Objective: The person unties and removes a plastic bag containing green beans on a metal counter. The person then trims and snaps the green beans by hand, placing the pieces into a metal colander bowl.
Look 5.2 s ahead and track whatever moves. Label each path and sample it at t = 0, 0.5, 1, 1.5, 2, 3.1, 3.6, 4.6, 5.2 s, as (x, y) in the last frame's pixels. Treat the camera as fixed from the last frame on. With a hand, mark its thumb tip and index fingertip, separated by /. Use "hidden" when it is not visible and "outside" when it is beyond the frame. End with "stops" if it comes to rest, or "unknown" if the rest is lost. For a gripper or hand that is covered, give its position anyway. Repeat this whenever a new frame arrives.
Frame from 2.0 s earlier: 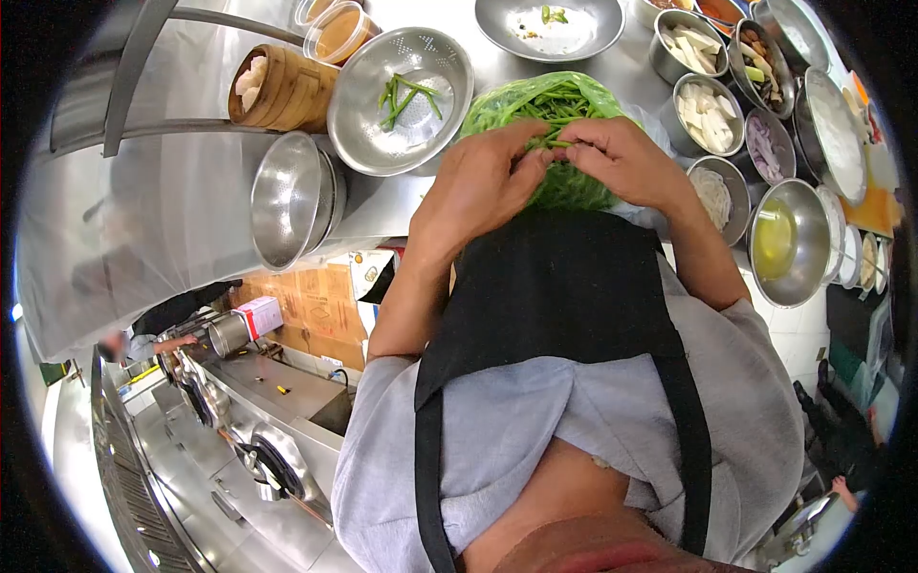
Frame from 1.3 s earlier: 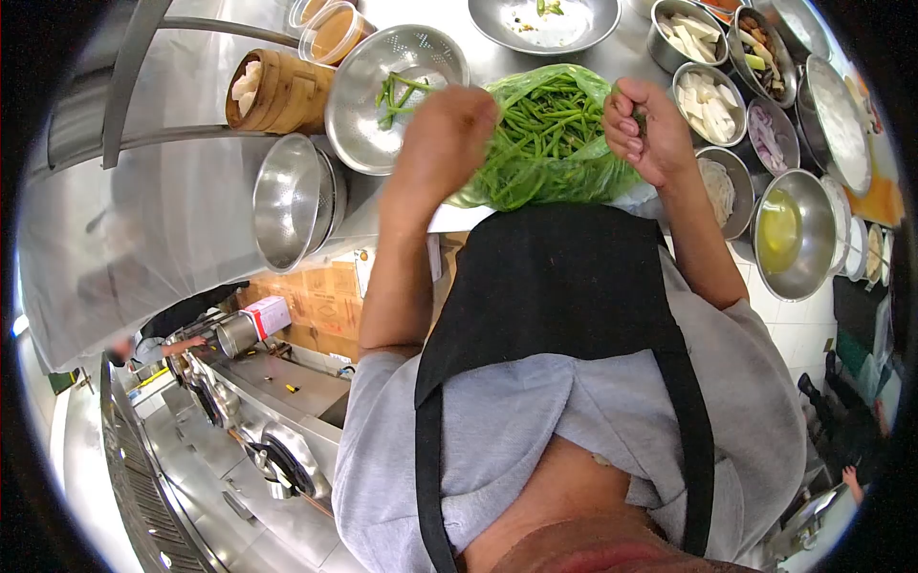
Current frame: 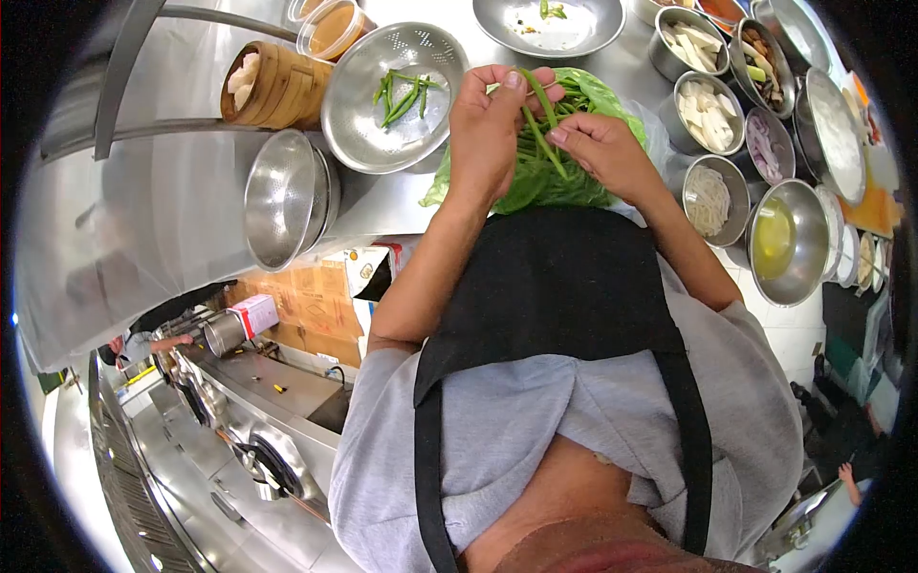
small bunch of green beans: (539, 117) (548, 114) (544, 117) (560, 122) (560, 131) (512, 97) (542, 100) (501, 81) (530, 103)
left hand: (519, 76)/(517, 77) (544, 87)/(549, 78) (532, 102)/(540, 106) (564, 133)/(560, 132) (559, 140)/(554, 132) (508, 97)/(507, 78) (536, 99)/(539, 79) (487, 68)/(486, 61) (556, 123)/(539, 125)
right hand: (553, 132)/(554, 149) (554, 125)/(548, 145) (593, 121)/(583, 110) (578, 130)/(574, 122) (577, 137)/(573, 132) (574, 99)/(558, 101) (564, 111)/(555, 112) (561, 146)/(545, 161) (598, 108)/(586, 119)

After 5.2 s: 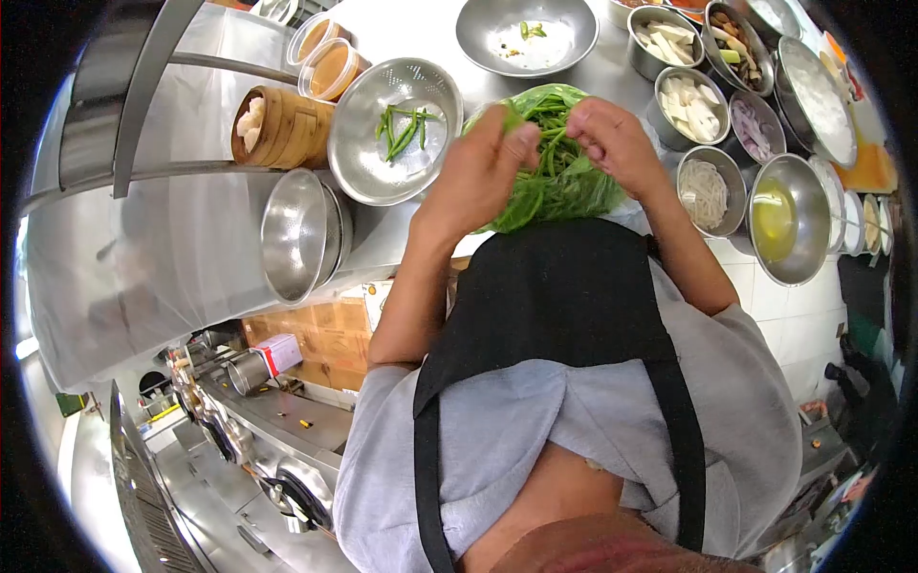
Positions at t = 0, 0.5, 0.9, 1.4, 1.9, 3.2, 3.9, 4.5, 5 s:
small bunch of green beans: (512, 122) (536, 141) (554, 134) (529, 133) (509, 126) (550, 126) (532, 131) (527, 155) (521, 159)
left hand: (537, 136)/(524, 141) (556, 156)/(543, 155) (564, 136)/(548, 124) (534, 147)/(523, 129) (534, 124)/(526, 127) (553, 135)/(538, 122) (553, 150)/(530, 132) (546, 177)/(527, 156) (536, 178)/(522, 181)
right hand: (579, 118)/(569, 130) (578, 121)/(571, 124) (614, 89)/(600, 103) (570, 139)/(564, 139) (593, 95)/(579, 101) (620, 98)/(595, 102) (605, 132)/(596, 135) (573, 158)/(565, 150) (579, 162)/(572, 158)

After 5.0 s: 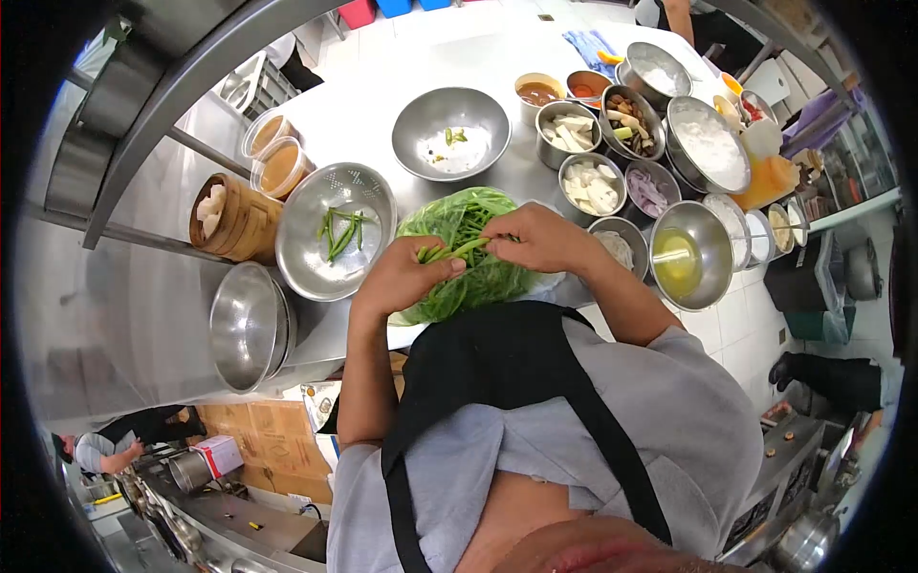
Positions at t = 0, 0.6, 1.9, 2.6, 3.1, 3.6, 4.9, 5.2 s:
small bunch of green beans: (449, 252) (419, 224) (345, 233) stops
small bunch of green beans: hidden hidden hidden hidden hidden (470, 241) (445, 232) (439, 243)
left hand: (463, 266)/(450, 270) (440, 230)/(439, 241) (414, 230)/(408, 214) (445, 240)/(451, 218) (449, 250)/(451, 228) (466, 247)/(463, 236) (448, 229)/(440, 218) (440, 252)/(444, 235)
right hand: (496, 249)/(491, 246) (510, 192)/(500, 202) (448, 128)/(446, 112) (484, 229)/(462, 210) (482, 243)/(478, 238) (496, 242)/(492, 239) (477, 227)/(471, 229) (516, 185)/(513, 198)

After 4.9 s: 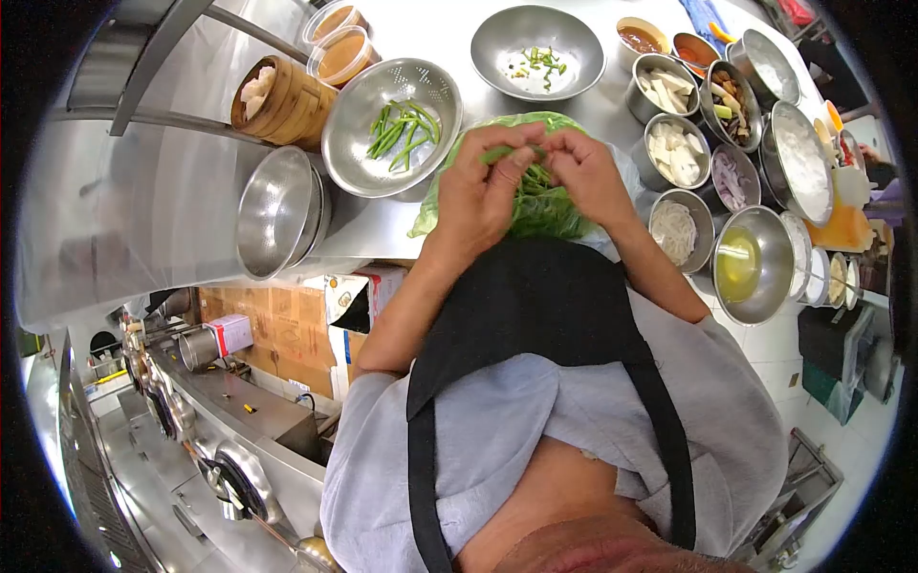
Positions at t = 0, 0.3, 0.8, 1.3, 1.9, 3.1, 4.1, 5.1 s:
small bunch of green beans: (514, 152) (503, 163) (533, 165) (540, 170) (469, 144) (462, 132) (467, 160) (471, 149)
left hand: (519, 150)/(513, 135) (503, 172)/(511, 156) (540, 168)/(545, 150) (528, 173)/(544, 161) (492, 117)/(508, 114) (473, 100)/(482, 112) (483, 143)/(490, 142) (476, 160)/(467, 151)
right hand: (549, 157)/(541, 156) (604, 125)/(597, 138) (563, 158)/(562, 158) (562, 163)/(557, 165) (534, 163)/(522, 167) (546, 174)/(531, 166) (567, 135)/(563, 145) (540, 160)/(577, 151)

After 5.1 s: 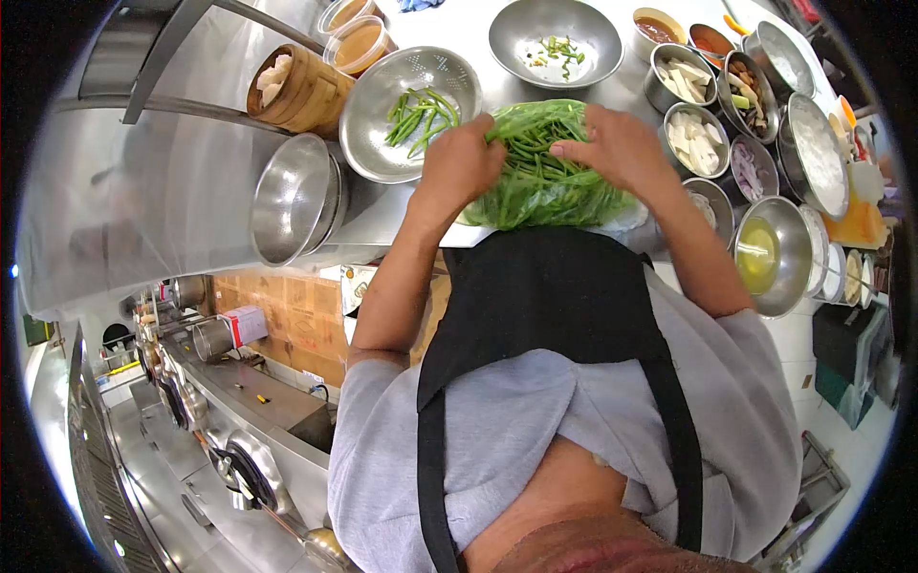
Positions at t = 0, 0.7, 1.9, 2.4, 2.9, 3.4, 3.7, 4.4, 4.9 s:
steel bowl of yellow liquid: (772, 255) (772, 255) (772, 255) (772, 255) (781, 251) (797, 226) (767, 187) (711, 132) (711, 132)
small bunch of green beans: (492, 133) (515, 164) (462, 212) (557, 176) (602, 190) (664, 211) (638, 199) (547, 145) (553, 170)
left hand: (497, 144)/(488, 135) (513, 171)/(517, 146) (475, 224)/(471, 213) (569, 198)/(572, 170) (606, 212)/(609, 190) (656, 231)/(658, 215) (637, 221)/(639, 205) (587, 178)/(591, 160) (567, 184)/(557, 162)
right hand: (562, 144)/(598, 136) (604, 148)/(614, 145) (627, 86)/(641, 91) (626, 248)/(655, 264) (769, 290)/(744, 316) (784, 271)/(774, 292) (756, 234)/(751, 256) (740, 187)/(729, 229) (617, 171)/(603, 183)

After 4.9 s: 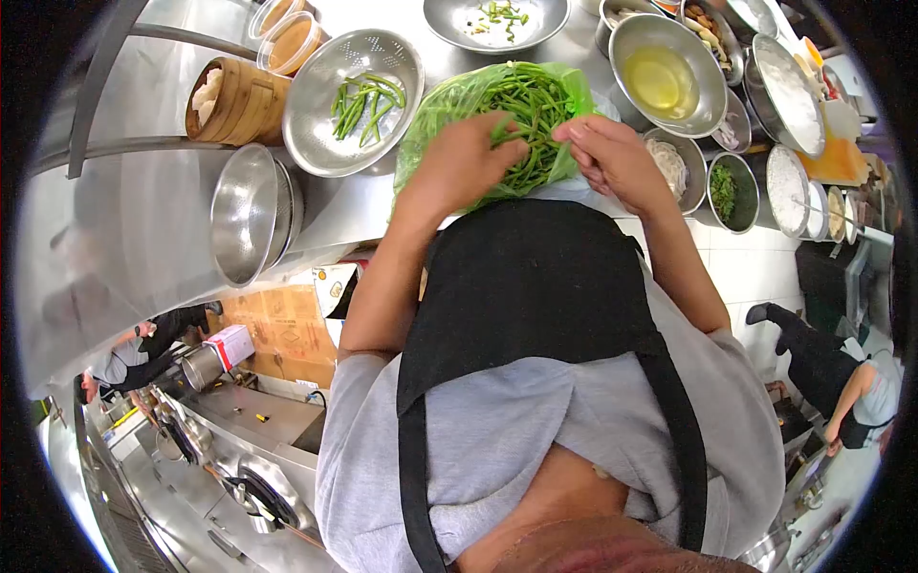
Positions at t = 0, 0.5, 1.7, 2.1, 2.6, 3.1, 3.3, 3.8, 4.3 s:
small bunch of green beans: (502, 133) (507, 111) (430, 84) (455, 108) (313, 51) (346, 104) stops
left hand: (522, 147)/(509, 126) (512, 128)/(506, 112) (458, 86)/(460, 101) (483, 109)/(477, 106) (346, 53)/(332, 54) (544, 153)/(523, 144) (542, 131)/(531, 131) outside (507, 153)/(496, 101)
right hand: (574, 125)/(561, 140) (583, 104)/(565, 111) (546, 109)/(535, 116) (524, 135)/(517, 137) outside outside (569, 8)/outside (574, 89)/(560, 67) (584, 129)/(572, 116)

